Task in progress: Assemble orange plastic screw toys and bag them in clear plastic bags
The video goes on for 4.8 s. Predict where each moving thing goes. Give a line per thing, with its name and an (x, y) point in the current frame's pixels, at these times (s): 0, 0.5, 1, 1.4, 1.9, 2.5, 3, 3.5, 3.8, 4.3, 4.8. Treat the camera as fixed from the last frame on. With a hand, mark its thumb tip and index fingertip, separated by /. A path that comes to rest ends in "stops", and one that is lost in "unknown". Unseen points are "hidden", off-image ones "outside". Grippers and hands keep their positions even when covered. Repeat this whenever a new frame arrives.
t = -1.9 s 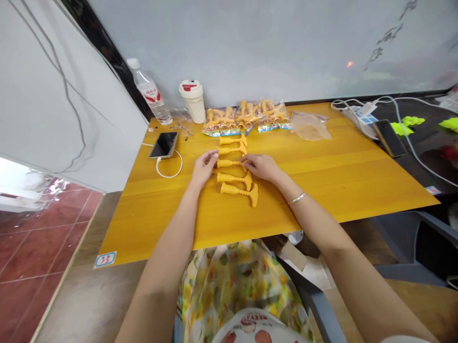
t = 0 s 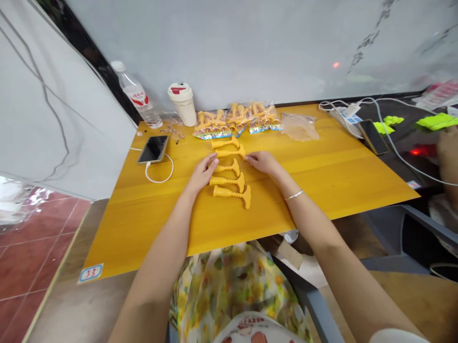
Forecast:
orange T-handle corkscrew: (240, 195) (240, 195) (240, 195) (243, 198) (238, 176) (227, 169) (224, 166) (264, 146) (261, 150) (255, 152) (261, 151)
orange T-handle corkscrew: (234, 182) (234, 182) (234, 182) (234, 182) (234, 182) (234, 182) (234, 182) (234, 182) (234, 182) (234, 182) (231, 171)
orange plastic sleeve: (220, 192) (220, 192) (220, 192) (218, 190) (222, 166) (204, 164) (203, 164) (192, 161) (193, 165) (193, 166) (187, 169)
orange plastic sleeve: (216, 181) (216, 181) (216, 181) (216, 181) (216, 181) (216, 181) (216, 181) (216, 181) (216, 181) (216, 181) (218, 167)
orange plastic sleeve: (221, 153) (212, 150) stops
left hand: (218, 160)/(218, 156) (205, 151)/(210, 154) (215, 169)/(217, 163) (209, 161)/(211, 156) (210, 162)/(215, 155) (194, 156)/(197, 159) (195, 149)/(199, 160) (185, 153)/(183, 157) (189, 159)/(187, 159) (193, 159)/(191, 157) (215, 166)/(218, 164)
right hand: (245, 158)/(245, 163) (231, 166)/(229, 160) (234, 166)/(233, 162) (224, 196)/(222, 187) (228, 180)/(236, 180) (228, 162)/(228, 162) (227, 170)/(226, 168) (265, 148)/(259, 150) (266, 153)/(260, 154) (247, 152)/(247, 154) (229, 175)/(229, 171)

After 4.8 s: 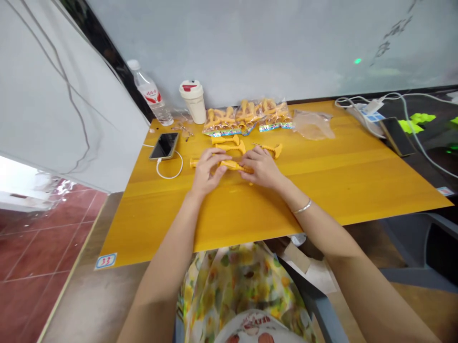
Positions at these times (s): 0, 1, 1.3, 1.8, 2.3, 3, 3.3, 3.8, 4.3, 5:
orange T-handle corkscrew: (240, 169) (231, 168) (229, 167) (251, 154) (289, 135) (281, 142) stops
orange plastic sleeve: (228, 165) (213, 166) (209, 163) (189, 159) (189, 154) (199, 158) (198, 160) (195, 163) stops
left hand: (225, 163)/(227, 161) (206, 143)/(204, 163) (199, 143)/(203, 160) (177, 140)/(185, 157) (189, 151)/(184, 151) (194, 152)/(193, 149) (202, 150)/(200, 145) (225, 163)/(228, 157) (222, 154)/(219, 156) (215, 147)/(214, 158)
right hand: (238, 173)/(238, 169) (236, 170)/(236, 176) (239, 165)/(233, 147) (252, 155)/(246, 160) (288, 136)/(293, 125) (285, 139)/(287, 133) (284, 137)/(284, 126) (246, 158)/(246, 149) (248, 163)/(242, 167) (243, 167)/(240, 172)

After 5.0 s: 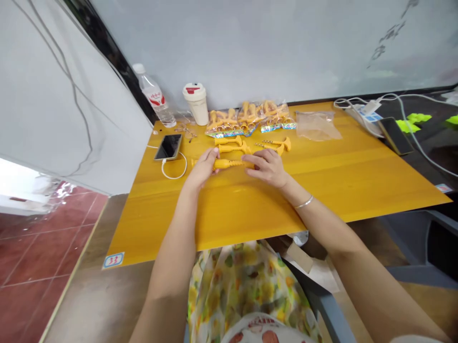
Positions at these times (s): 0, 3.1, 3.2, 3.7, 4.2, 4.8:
orange T-handle corkscrew: (243, 163) (292, 140) (288, 138) (293, 140) stops
orange T-handle corkscrew: (240, 148) (240, 148) (240, 148) (240, 152) (241, 156) (249, 151)
orange plastic sleeve: (221, 164) (199, 159) stops
orange plastic sleeve: (224, 149) (224, 149) (224, 149) (225, 149) (230, 155) (234, 156)
left hand: (220, 146)/(218, 158) (195, 148)/(195, 146) (196, 149)/(196, 146) (217, 154)/(215, 147) (225, 159)/(231, 153) (230, 154)/(234, 153)
right hand: (247, 166)/(244, 171) (294, 137)/(298, 131) (286, 138)/(288, 129) (244, 160)/(240, 156) (251, 153)/(249, 149) (255, 153)/(251, 153)

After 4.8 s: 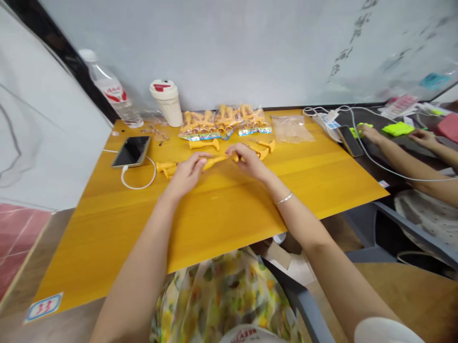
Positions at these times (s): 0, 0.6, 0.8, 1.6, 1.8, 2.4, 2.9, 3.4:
orange T-handle corkscrew: (226, 157) (271, 138) (265, 138) (265, 143) (266, 142) (264, 144) hidden hidden
orange T-handle corkscrew: (210, 144) (210, 144) (210, 144) (210, 144) (210, 144) (210, 144) (212, 143) (236, 157)
orange plastic sleeve: (210, 163) (174, 147) (165, 148) (149, 151) (158, 152) (162, 153) (175, 148) (175, 148)
orange plastic sleeve: (195, 145) (195, 145) (195, 145) (195, 145) (195, 145) (195, 145) (201, 145) (219, 160)
left hand: (207, 160)/(211, 159) (166, 144)/(167, 148) (164, 146)/(164, 148) (160, 149)/(155, 144) (165, 152)/(160, 145) (167, 158)/(165, 150) (197, 148)/(199, 141) (215, 163)/(219, 159)
right hand: (233, 159)/(229, 158) (269, 137)/(272, 131) (269, 141)/(272, 133) (266, 144)/(270, 139) (266, 143)/(270, 139) (266, 142)/(269, 135) (258, 140)/(255, 135) (229, 153)/(227, 150)

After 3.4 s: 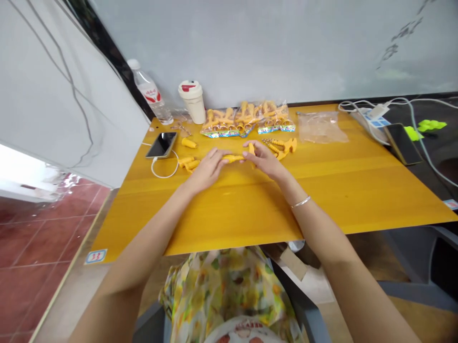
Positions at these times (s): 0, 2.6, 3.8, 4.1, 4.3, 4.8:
orange T-handle corkscrew: (246, 155) hidden (298, 142) (294, 142) (283, 145) (280, 143)
orange plastic sleeve: (230, 158) (185, 150) stops
left hand: (226, 161)/(231, 156) (251, 191)/(252, 174) stops

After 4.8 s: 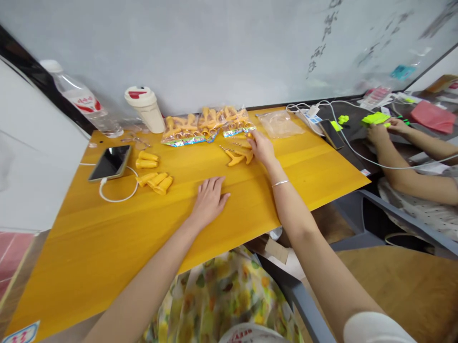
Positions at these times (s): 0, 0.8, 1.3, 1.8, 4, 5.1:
orange T-handle corkscrew: (232, 157) (232, 157) (232, 157) (232, 157) (204, 172) (196, 167)
orange T-handle corkscrew: (246, 144) (250, 141) (261, 143) stops
orange plastic sleeve: (165, 184) (165, 184) (165, 184) (165, 184) (181, 171) (176, 169)
left hand: (227, 194)/(224, 179) (227, 194)/(225, 179) (182, 182)/(155, 164) (184, 256)/(183, 226) (170, 159)/(178, 169) (166, 158)/(172, 168)
right hand: (250, 141)/(246, 136) (250, 140)/(252, 141) (198, 182)/(191, 170) (209, 234)/(199, 215) (206, 156)/(200, 162) (196, 181)/(197, 160)

